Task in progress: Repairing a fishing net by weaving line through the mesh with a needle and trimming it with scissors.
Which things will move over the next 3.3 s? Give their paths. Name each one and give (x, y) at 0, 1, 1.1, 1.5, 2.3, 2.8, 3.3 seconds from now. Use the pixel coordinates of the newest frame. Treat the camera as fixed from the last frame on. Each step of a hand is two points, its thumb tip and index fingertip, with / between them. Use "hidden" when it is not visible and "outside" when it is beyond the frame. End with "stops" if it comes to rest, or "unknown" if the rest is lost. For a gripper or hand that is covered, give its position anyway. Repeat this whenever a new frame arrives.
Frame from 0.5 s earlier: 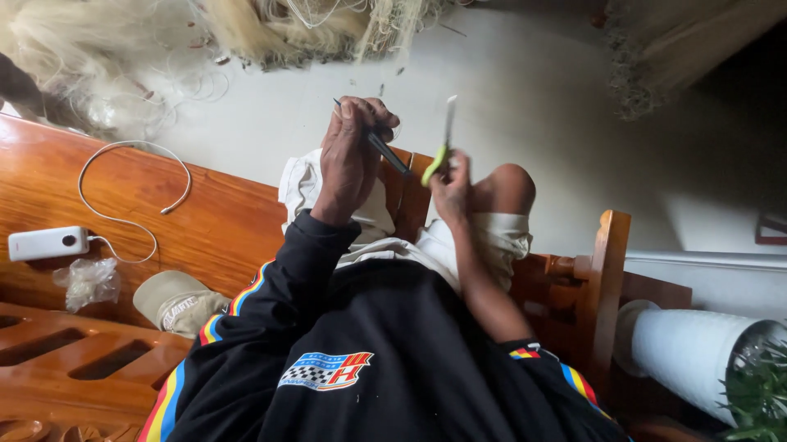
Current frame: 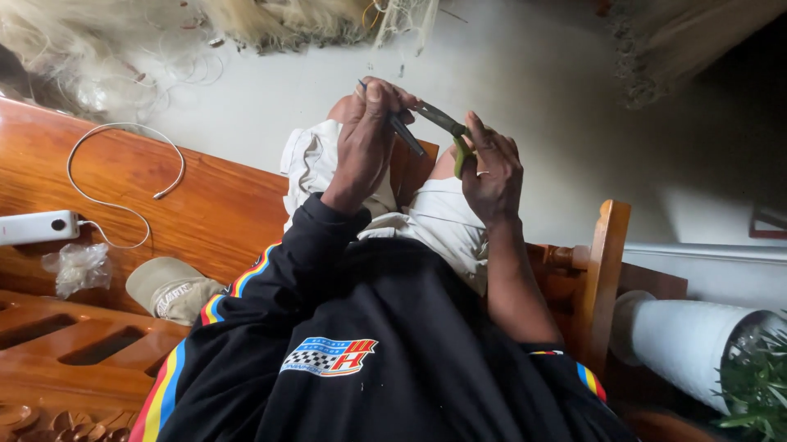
green-handled scissors: (455, 130) (466, 121) (439, 135) (410, 179) (413, 151) (417, 121) (417, 121)
blue netting needle: (398, 125) (403, 121) (399, 115) (418, 108) (480, 97) (555, 77) (635, 84)
fishing net with weighted line: (400, 39) (407, 45) (406, 41) (405, 31) (446, 17) (520, 27) (572, 24)
left hand: (374, 88)/(395, 106) (374, 81)/(392, 99) (369, 79)/(390, 92) (397, 76)/(419, 81) (439, 54)/(465, 49) (523, 89)/(547, 74) (505, 62)/(524, 28)
right hand: (458, 144)/(470, 116) (455, 141)/(475, 109) (441, 161)/(444, 133) (422, 194)/(416, 182) (485, 116)/(486, 108) (552, 77)/(548, 82) (637, 77)/(630, 83)

